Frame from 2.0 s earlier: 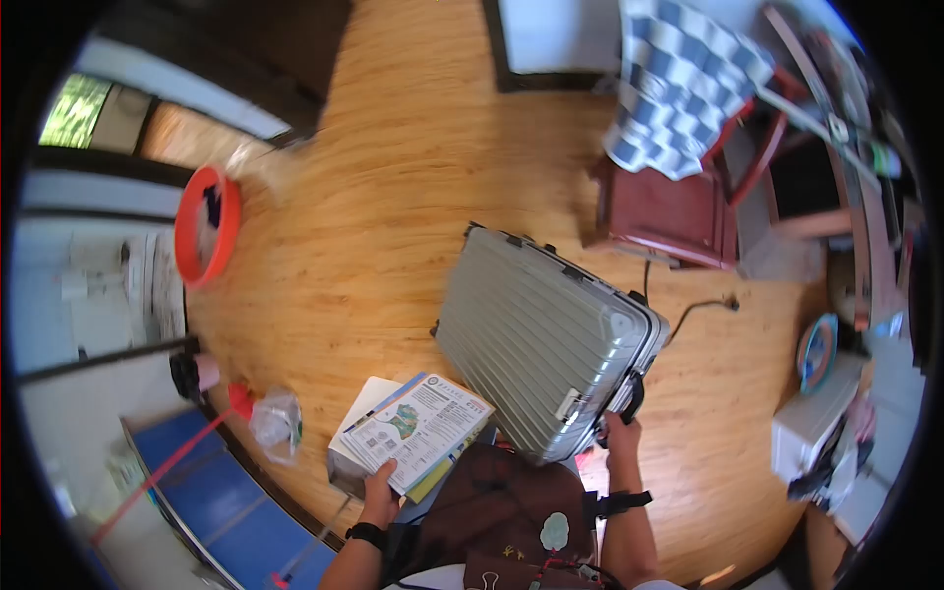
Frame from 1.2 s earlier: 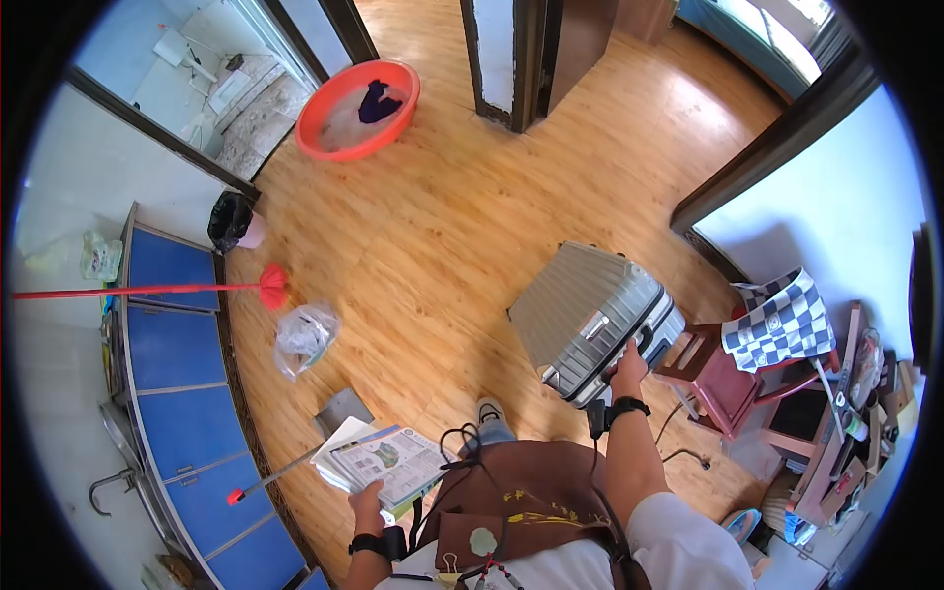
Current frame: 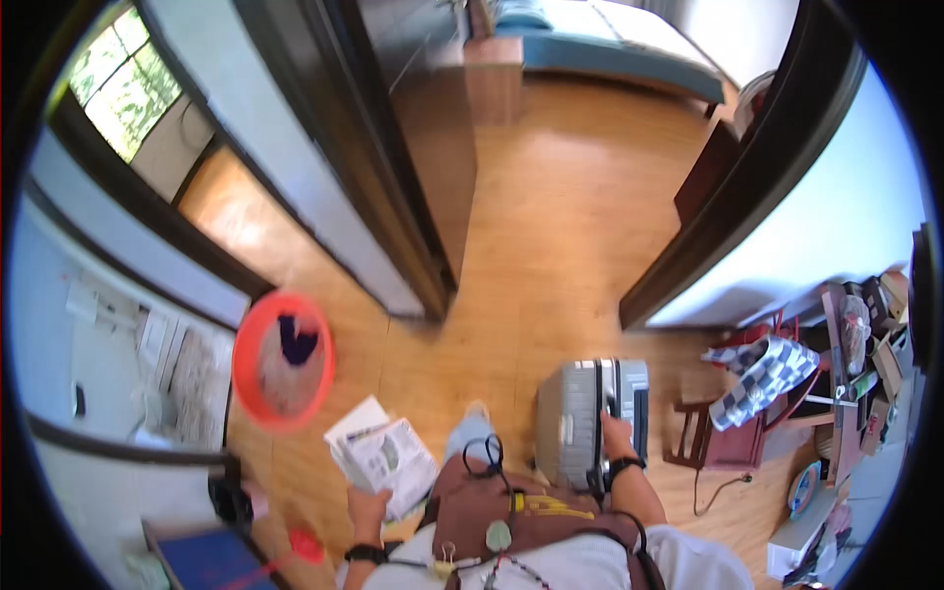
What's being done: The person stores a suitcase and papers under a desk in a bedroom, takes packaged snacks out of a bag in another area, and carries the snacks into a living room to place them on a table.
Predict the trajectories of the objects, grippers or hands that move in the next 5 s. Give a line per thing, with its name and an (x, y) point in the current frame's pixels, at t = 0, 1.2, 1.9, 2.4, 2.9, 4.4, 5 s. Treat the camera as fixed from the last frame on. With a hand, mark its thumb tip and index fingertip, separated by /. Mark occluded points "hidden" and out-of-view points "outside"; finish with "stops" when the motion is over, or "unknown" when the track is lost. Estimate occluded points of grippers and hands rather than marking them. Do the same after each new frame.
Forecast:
silver hard-shell suitcase: (593, 422) (612, 330) (618, 229) (613, 168) (620, 136) (623, 102) (650, 110)
stack of papers and booklets: (383, 457) (516, 193) (520, 144) (546, 95) (540, 101) (540, 35) (568, 35)
left hand: (384, 495)/(360, 487) (493, 199)/(481, 183) (507, 143)/(494, 133) (534, 94)/(525, 86) (528, 93)/(517, 87) (530, 29)/(519, 26) (559, 22)/(551, 19)
right hand: (601, 415)/(605, 426) (606, 331)/(605, 351) (612, 219)/(611, 235) (609, 161)/(611, 175) (610, 128)/(609, 135) (618, 97)/(618, 106) (655, 111)/(649, 114)

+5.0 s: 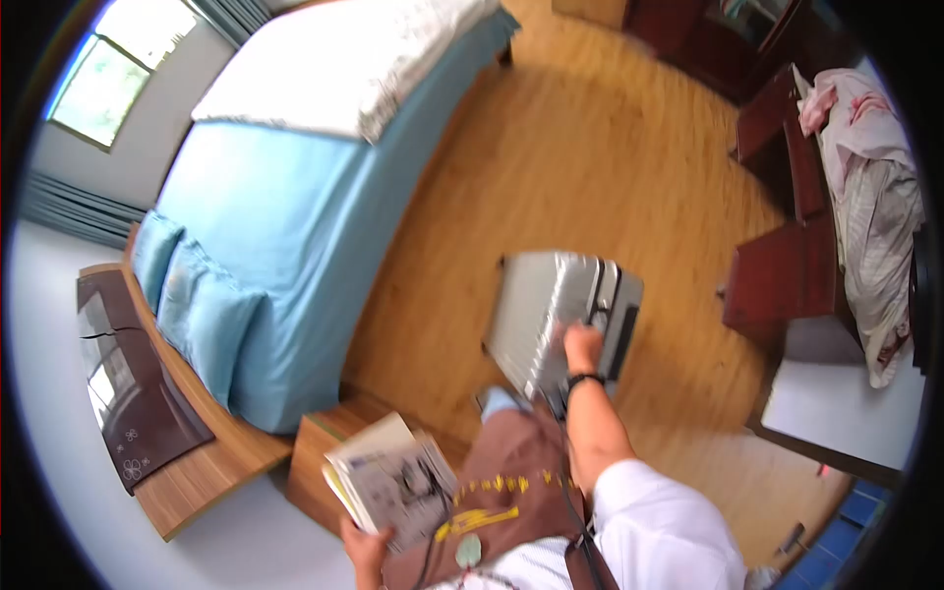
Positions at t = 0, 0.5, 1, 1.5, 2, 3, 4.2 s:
silver hard-shell suitcase: (563, 324) (570, 305) (548, 271) (543, 260) (572, 196) (649, 167) (755, 140)
stack of papers and booklets: (392, 481) (401, 360) (410, 368) (336, 274) (362, 172) (550, 16) (651, 34)
left hand: (387, 527)/(358, 516) (381, 410)/(353, 388) (383, 398)/(368, 394) (315, 297)/(299, 292) (338, 184)/(331, 175) (537, 9)/(537, 11) (642, 23)/(630, 10)
right hand: (574, 323)/(574, 337) (551, 297)/(551, 307) (517, 261)/(520, 270) (516, 253)/(520, 261) (571, 180)/(568, 185) (656, 162)/(651, 165) (763, 138)/(760, 139)

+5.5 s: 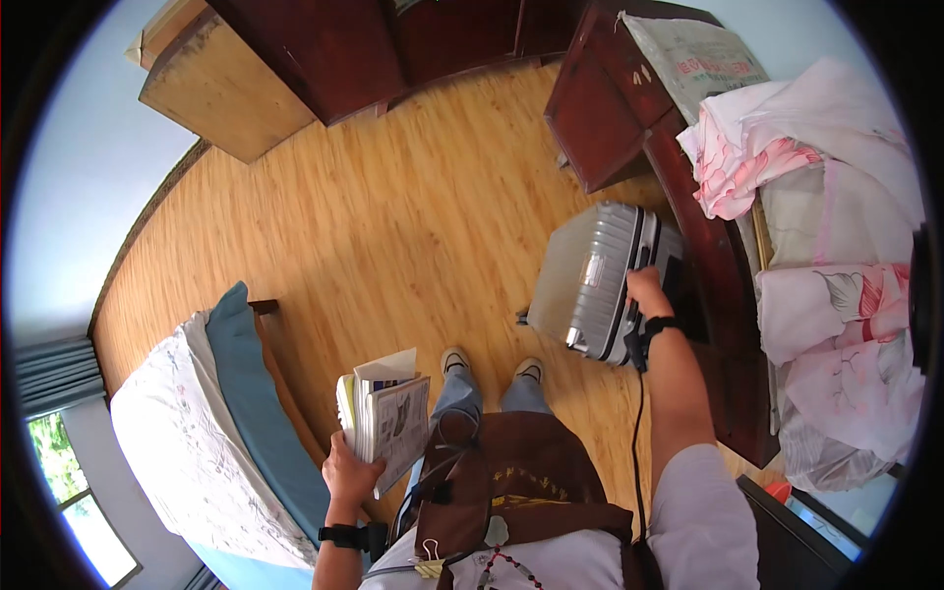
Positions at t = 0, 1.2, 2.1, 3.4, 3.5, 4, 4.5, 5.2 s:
silver hard-shell suitcase: (605, 283) (549, 264) (540, 266) (538, 273) (540, 271) (576, 245) (636, 223) (632, 212)
stack of papers and booklets: (386, 422) (336, 381) (333, 284) (331, 273) (336, 263) (390, 252) (415, 273) (513, 250)
left hand: (382, 463)/(345, 437) (331, 421)/(296, 398) (310, 324)/(281, 288) (297, 289)/(288, 268) (304, 280)/(296, 262) (364, 276)/(351, 246) (391, 294)/(378, 264) (498, 244)/(491, 221)
right hand: (628, 271)/(628, 282) (563, 282)/(566, 271) (540, 289)/(541, 288) (446, 345)/(456, 342) (446, 340)/(456, 333) (493, 302)/(498, 296) (584, 251)/(585, 248) (537, 300)/(515, 291)

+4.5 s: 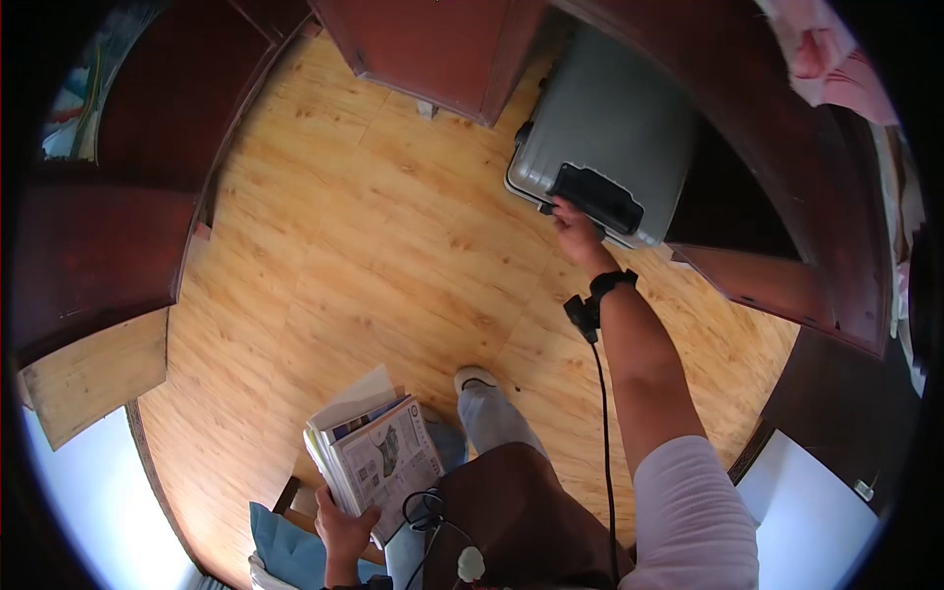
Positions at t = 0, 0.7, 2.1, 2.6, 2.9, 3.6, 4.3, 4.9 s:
silver hard-shell suitcase: (608, 140) (607, 164) stops
stack of papers and booklets: (376, 457) (464, 372) (602, 106) (639, 137) stops
left hand: (375, 513)/(332, 489) (434, 451)/(393, 398) (582, 104)/(569, 99) (607, 137)/(597, 109) (604, 146)/(592, 116) (587, 149)/(577, 126) (387, 460)/(392, 460) (676, 560)/(663, 561)
right hand: (554, 218)/(552, 210) (549, 393)/(509, 390) (618, 117)/(655, 126) (627, 186)/(651, 191) (652, 200)/(662, 213) (638, 235)/(662, 238) (551, 583)/(546, 580) (649, 567)/(645, 565)

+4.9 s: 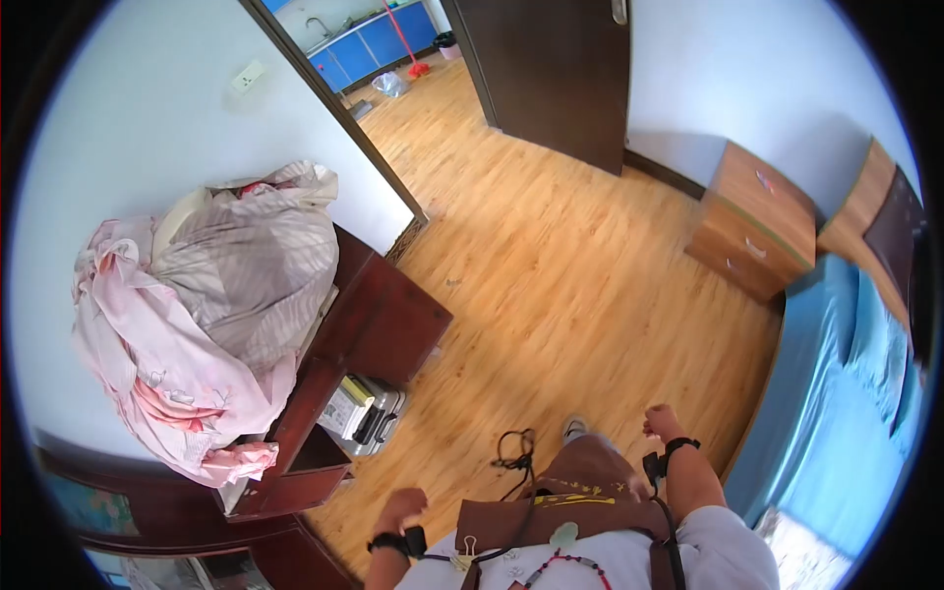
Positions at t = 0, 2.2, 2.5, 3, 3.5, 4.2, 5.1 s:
left hand: (420, 497)/(423, 502) (363, 81)/(363, 87) (337, 91)/(339, 96) (304, 116)/(306, 118) (265, 136)/(268, 136) (228, 185)/(231, 187) (183, 234)/(185, 237)
right hand: (645, 411)/(642, 415) (475, 86)/(477, 85) (419, 76)/(419, 77) (363, 87)/(364, 87) (325, 109)/(325, 111) (248, 157)/(249, 157) (205, 213)/(206, 213)

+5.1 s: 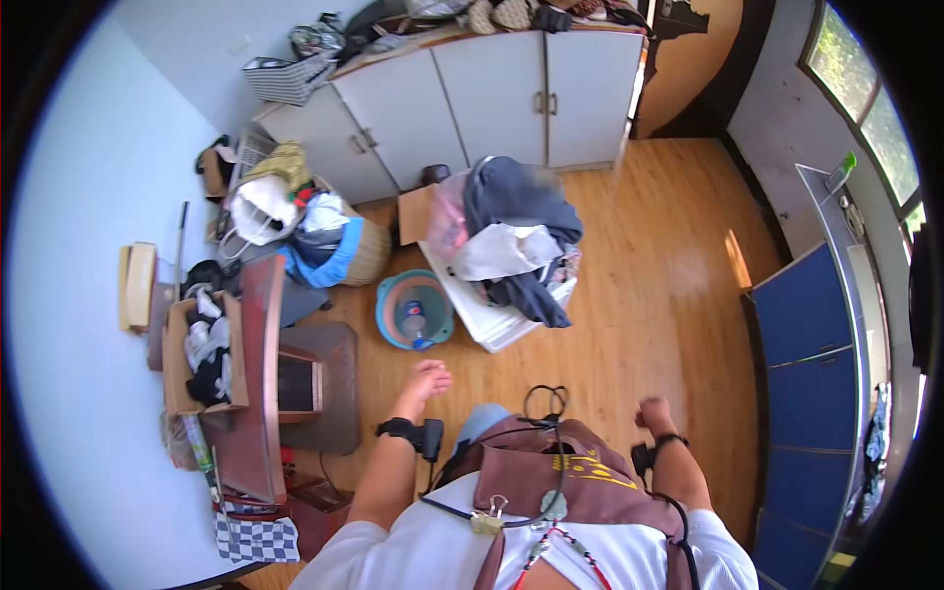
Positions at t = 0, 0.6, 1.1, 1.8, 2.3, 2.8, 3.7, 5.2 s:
white bag: (504, 251) (504, 251) (504, 259) (409, 253) (279, 307) (210, 430) (234, 444) (234, 444)
dark gray garment with striped trim: (522, 211) (522, 211) (513, 203) (589, 115) (484, 146) (377, 171) hidden (550, 287)
left hand: (442, 366)/(443, 365) (485, 234)/(468, 252) (490, 269)/(484, 274) (376, 267)/(374, 262) (250, 325)/(252, 316) (182, 441)/(184, 439) (282, 293)/(280, 291) (436, 323)/(453, 309)
right hand: (639, 403)/(636, 406) (582, 245)/(605, 245) (570, 206)/(571, 213) (611, 80)/(612, 80) (370, 158)/(377, 146) (333, 134)/(342, 107) unknown

